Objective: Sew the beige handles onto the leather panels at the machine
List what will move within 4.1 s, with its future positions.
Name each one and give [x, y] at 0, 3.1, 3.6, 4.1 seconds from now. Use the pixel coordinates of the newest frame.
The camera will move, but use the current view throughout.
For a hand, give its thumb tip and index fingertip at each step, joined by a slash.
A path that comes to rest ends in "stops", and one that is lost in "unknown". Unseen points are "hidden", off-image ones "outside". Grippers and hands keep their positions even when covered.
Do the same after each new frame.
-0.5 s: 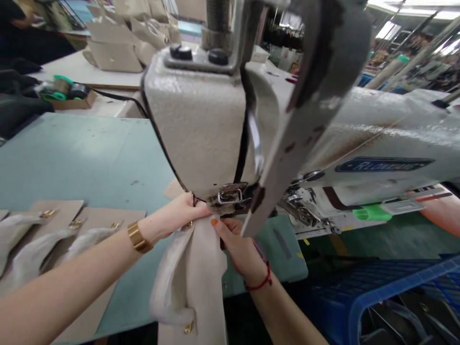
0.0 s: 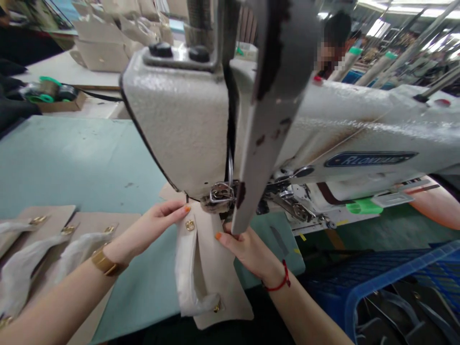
beige leather panel with wrapped handle: [208, 257] [201, 275] [202, 274] [203, 267]
right hand: [217, 234]/[227, 248] [210, 243]/[210, 256] [212, 240]/[217, 257] [213, 230]/[211, 244]

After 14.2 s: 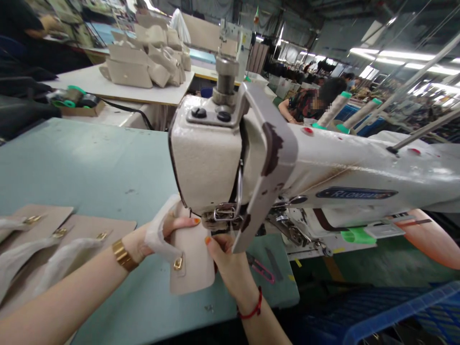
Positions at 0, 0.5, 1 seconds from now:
right hand: [207, 238]/[207, 256] [207, 237]/[209, 256] [216, 241]/[209, 258]

